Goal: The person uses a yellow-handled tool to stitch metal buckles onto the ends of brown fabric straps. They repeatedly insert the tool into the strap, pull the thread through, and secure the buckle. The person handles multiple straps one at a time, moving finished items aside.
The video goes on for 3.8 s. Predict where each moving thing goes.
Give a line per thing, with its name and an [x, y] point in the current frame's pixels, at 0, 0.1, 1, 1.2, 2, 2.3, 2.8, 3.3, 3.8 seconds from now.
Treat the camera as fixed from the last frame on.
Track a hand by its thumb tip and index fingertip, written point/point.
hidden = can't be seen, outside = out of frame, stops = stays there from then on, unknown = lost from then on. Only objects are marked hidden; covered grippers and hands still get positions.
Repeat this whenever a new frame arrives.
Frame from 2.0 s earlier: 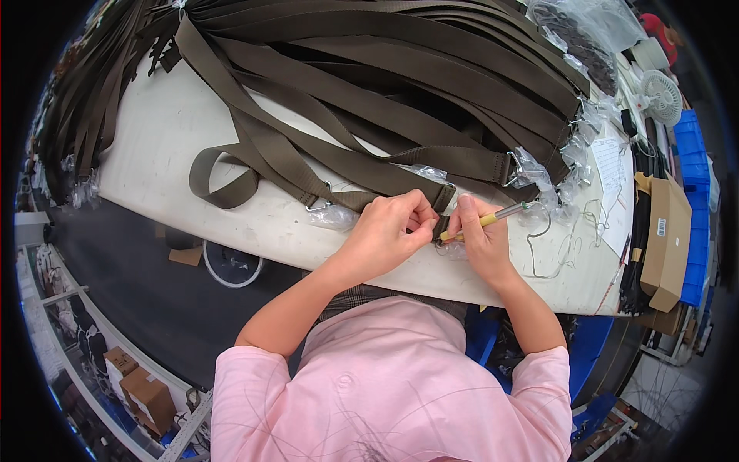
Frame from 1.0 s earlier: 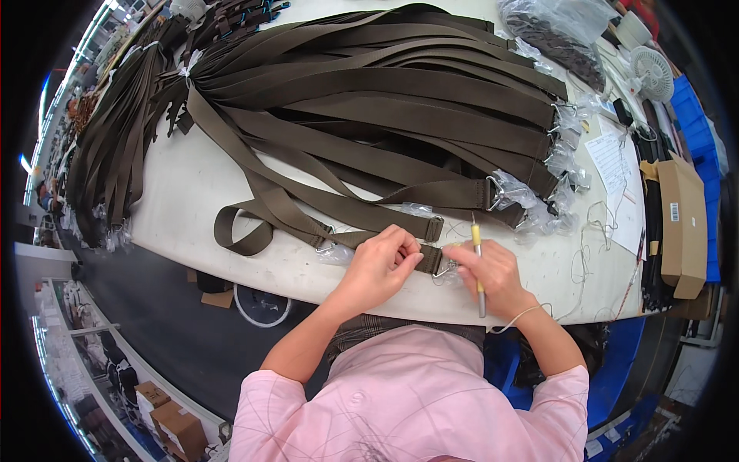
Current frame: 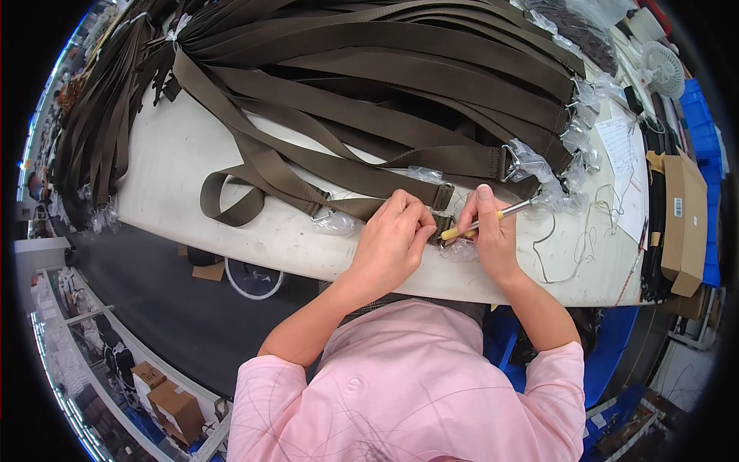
yellow-handled metal tool: [483, 222] [482, 222] [490, 216] [492, 214] [482, 223] [481, 222] [482, 221] [483, 221] [517, 243]
brown strap with metal buckle: [356, 208] [356, 208] [398, 218] [358, 211] [355, 206] [355, 206] [355, 206] [357, 205] [366, 212]
left hand: [427, 229]/[424, 224] [427, 229]/[424, 224] [389, 209]/[393, 201] [421, 240]/[417, 226] [425, 233]/[420, 228] [427, 232]/[421, 229] [427, 233]/[421, 227] [425, 229]/[419, 226] [402, 259]/[427, 255]
right hand: [483, 187]/[463, 227] [482, 186]/[463, 227] [499, 177]/[476, 223] [501, 176]/[479, 221] [470, 191]/[455, 228] [469, 191]/[455, 228] [469, 191]/[456, 227] [472, 190]/[456, 227] [509, 228]/[495, 223]

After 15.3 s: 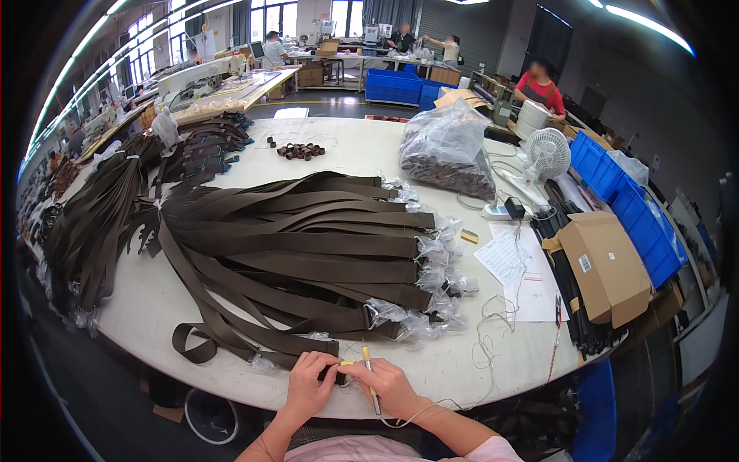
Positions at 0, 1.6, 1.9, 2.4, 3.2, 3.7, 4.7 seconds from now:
yellow-handled metal tool: [371, 378] [385, 367] [381, 371] [385, 371] [389, 374] [392, 369] [380, 370]
brown strap with metal buckle: [281, 359] [287, 358] [292, 362] [302, 365] stops
left hand: [335, 369]/[337, 363] [342, 373]/[337, 370] [344, 385]/[343, 378] [328, 373]/[348, 342] [411, 390]/[436, 351] [410, 397]/[433, 358] [423, 404]/[445, 361]
right hand: [358, 382]/[342, 368] [367, 370]/[364, 359] [364, 374]/[361, 361] [366, 373]/[365, 361] [370, 369]/[368, 361] [371, 372]/[372, 352] [367, 360]/[372, 334]

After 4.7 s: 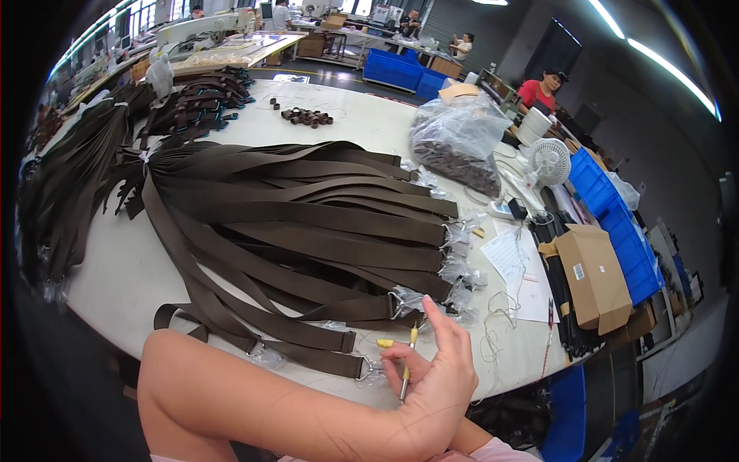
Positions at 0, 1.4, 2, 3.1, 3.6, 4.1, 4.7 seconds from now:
yellow-handled metal tool: [409, 364] [403, 342] [404, 357] [400, 360] [397, 360] [396, 360] [390, 368]
brown strap with metal buckle: [309, 357] [309, 357] [309, 357] [309, 357] [309, 357] [287, 353] [290, 354]
left hand: [456, 398]/[482, 353] [474, 403]/[485, 357] [492, 383]/[495, 353] unknown
right hand: [390, 353]/[402, 325] [382, 358]/[383, 350] [382, 361]/[383, 353] [378, 361]/[381, 354] [374, 362]/[378, 354] [372, 365]/[378, 358] [367, 376]/[373, 368]

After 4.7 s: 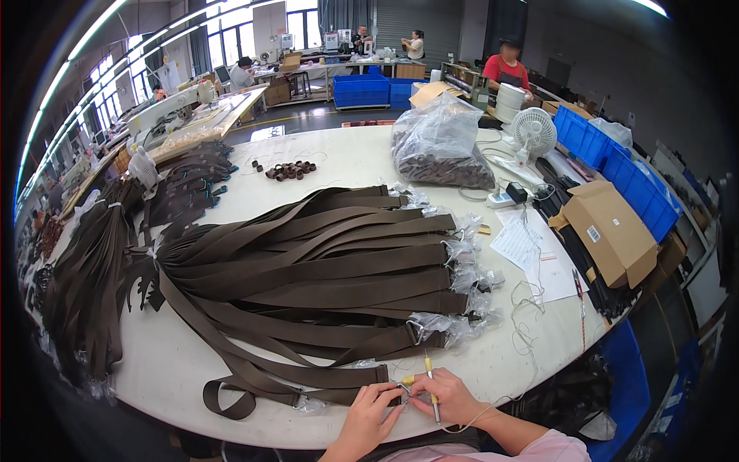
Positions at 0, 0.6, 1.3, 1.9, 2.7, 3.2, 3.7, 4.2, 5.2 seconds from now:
yellow-handled metal tool: [432, 388] [433, 383] [442, 397] [465, 397] [469, 394] [452, 355] [442, 352] [446, 339] [479, 318]
brown strap with metal buckle: [336, 396] [336, 396] [333, 395] [369, 399] stops
brown strap with metal buckle: [352, 352] [352, 352] [352, 352] [352, 352] [330, 338] [326, 339] [326, 337] [324, 336] [312, 331]
left hand: [402, 408]/[401, 391] [402, 406]/[400, 389] [401, 409]/[401, 390] [389, 374]/[393, 347] [396, 352]/[393, 325] [398, 356]/[390, 328] [399, 358]/[390, 329] [398, 355]/[389, 327] [384, 338]/[375, 315]
right hand: [412, 400]/[415, 392] [411, 396]/[414, 389] [420, 403]/[421, 398] [447, 396]/[441, 389] [456, 391]/[445, 389] [421, 360]/[437, 353] [423, 350]/[431, 350] [430, 338]/[433, 340] [450, 318]/[463, 317]

